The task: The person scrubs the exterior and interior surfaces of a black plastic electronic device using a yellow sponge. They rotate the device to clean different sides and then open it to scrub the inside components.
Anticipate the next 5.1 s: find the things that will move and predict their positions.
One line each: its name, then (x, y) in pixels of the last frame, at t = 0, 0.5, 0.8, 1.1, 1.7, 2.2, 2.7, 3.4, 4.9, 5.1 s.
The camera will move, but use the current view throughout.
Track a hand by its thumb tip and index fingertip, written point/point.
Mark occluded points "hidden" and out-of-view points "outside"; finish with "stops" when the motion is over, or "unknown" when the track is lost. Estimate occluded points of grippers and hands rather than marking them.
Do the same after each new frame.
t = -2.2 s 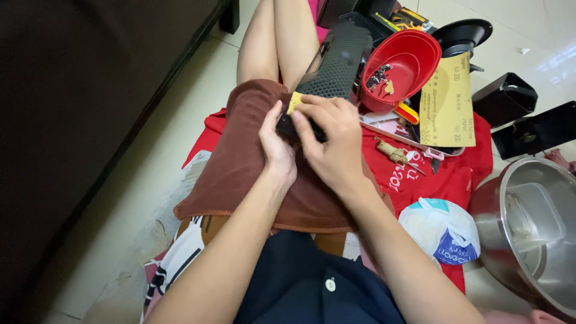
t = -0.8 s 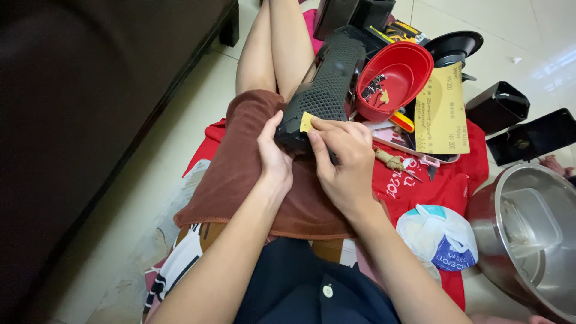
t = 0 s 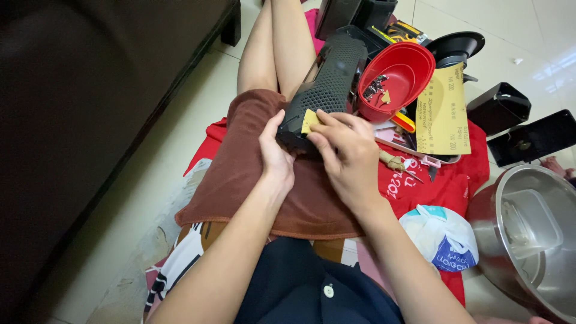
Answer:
small yellow sandpaper piece: (311, 121) (325, 125) (324, 124) (328, 125) (328, 127) (322, 124) (320, 127) (340, 104) (332, 87) (331, 87)
right hand: (310, 132)/(312, 129) (312, 140)/(319, 131) (318, 136)/(322, 132) (314, 138)/(321, 130) (303, 146)/(324, 124) (321, 135)/(317, 129) (318, 139)/(314, 135) (343, 107)/(343, 110) (325, 92)/(331, 95) (325, 91)/(331, 93)

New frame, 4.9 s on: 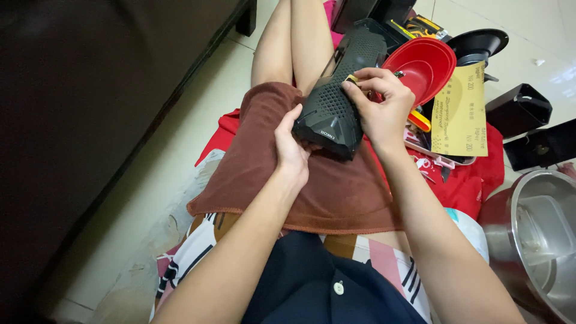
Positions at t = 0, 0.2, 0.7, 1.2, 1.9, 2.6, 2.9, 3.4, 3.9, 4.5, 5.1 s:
small yellow sandpaper piece: (352, 80) (351, 80) (328, 93) (352, 83) (345, 120) (327, 97) (327, 114) (336, 103) (329, 91) (329, 94) (320, 108)
right hand: (344, 85)/(351, 88) (344, 83)/(351, 86) (318, 98)/(326, 103) (344, 88)/(351, 94) (338, 128)/(344, 134) (317, 106)/(326, 110) (319, 124)/(326, 129) (326, 115)/(329, 112) (323, 97)/(329, 100) (332, 104)/(335, 110) (318, 114)/(322, 122)

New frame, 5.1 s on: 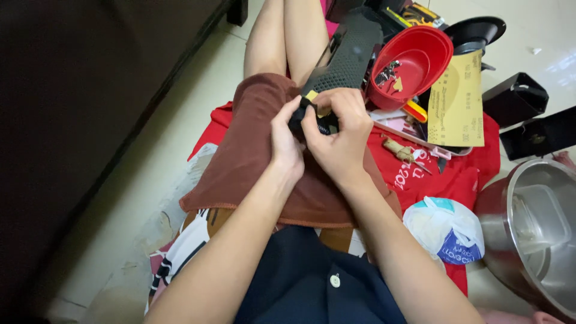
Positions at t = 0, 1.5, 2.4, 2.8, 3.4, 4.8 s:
small yellow sandpaper piece: (313, 99) (326, 89) (337, 98) (333, 100) hidden (312, 117)
right hand: (311, 105)/(315, 114) (324, 93)/(328, 101) (334, 103)/(335, 112) (333, 102)/(335, 116) (345, 71)/(350, 75) (306, 136)/(303, 127)

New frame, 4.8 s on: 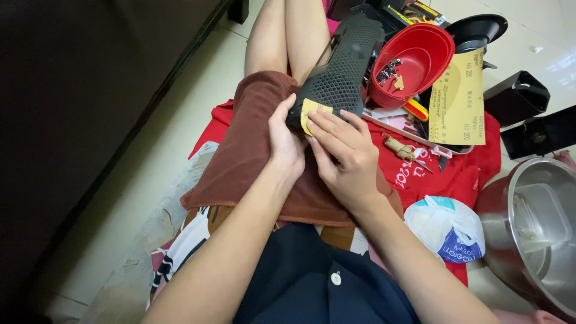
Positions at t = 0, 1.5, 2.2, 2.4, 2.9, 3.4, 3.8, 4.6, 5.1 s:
small yellow sandpaper piece: (314, 115) (322, 108) (330, 100) (333, 94) (338, 91) (337, 92) (318, 105) (317, 108) (303, 125)
right hand: (308, 134)/(304, 125) (318, 125)/(316, 120) (332, 114)/(331, 112) (338, 108)/(336, 107) (342, 104)/(338, 105) (342, 104)/(337, 105) (317, 122)/(315, 117) (315, 123)/(313, 122) (304, 140)/(302, 140)

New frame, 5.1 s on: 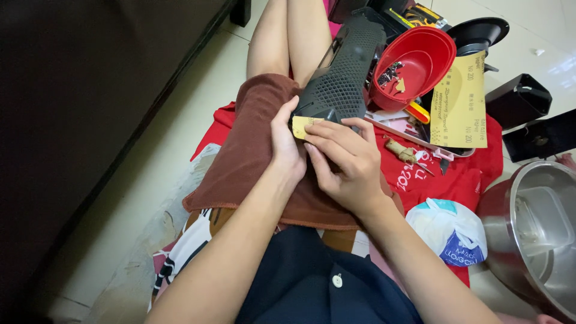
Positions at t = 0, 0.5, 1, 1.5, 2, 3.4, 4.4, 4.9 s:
small yellow sandpaper piece: (305, 127) (306, 121) (337, 106) (323, 104) (339, 78) (333, 104) (326, 91) (331, 91)
left hand: (302, 92)/(317, 98) (299, 92)/(310, 103) (298, 92)/(309, 101) (299, 94)/(309, 105) (296, 95)/(306, 105) (300, 94)/(310, 105) (297, 93)/(309, 103) (301, 85)/(314, 96)
right hand: (305, 142)/(303, 142) (320, 128)/(320, 132) (337, 124)/(330, 113) (334, 118)/(328, 111) (341, 91)/(338, 84) (337, 105)/(332, 107) (331, 101)/(326, 99) (328, 103)/(330, 95)

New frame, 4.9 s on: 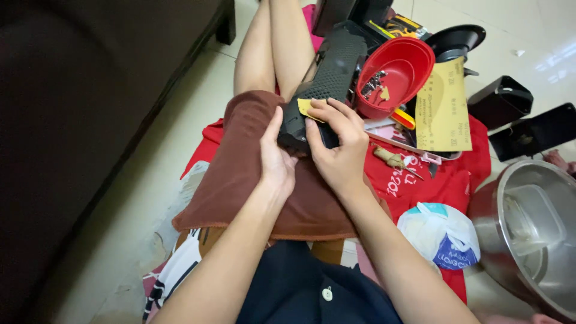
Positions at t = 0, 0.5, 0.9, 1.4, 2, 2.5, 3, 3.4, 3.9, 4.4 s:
black plastic speaker housing: (329, 86) (331, 89) (326, 89) (328, 90) (329, 92) (334, 92) (331, 95) (327, 94) (328, 96) (337, 100)
small yellow sandpaper piece: (310, 109) (312, 112) (307, 112) (297, 122) (305, 122) (302, 119) (313, 102) (319, 101) (318, 116) (328, 121)
left hand: (281, 103)/(297, 112) (293, 104)/(301, 116) (295, 106)/(301, 110) (280, 106)/(293, 112) (278, 107)/(294, 114) (300, 111)/(304, 113) (302, 114)/(301, 110) (300, 113)/(297, 108) (301, 113)/(300, 115) (306, 118)/(306, 124)
right hand: (308, 120)/(309, 113) (303, 123)/(311, 114) (307, 122)/(308, 120) (292, 130)/(297, 125) (300, 131)/(306, 132) (297, 130)/(301, 127) (324, 103)/(321, 102) (320, 104)/(318, 111) (321, 127)/(319, 125) (336, 130)/(334, 132)

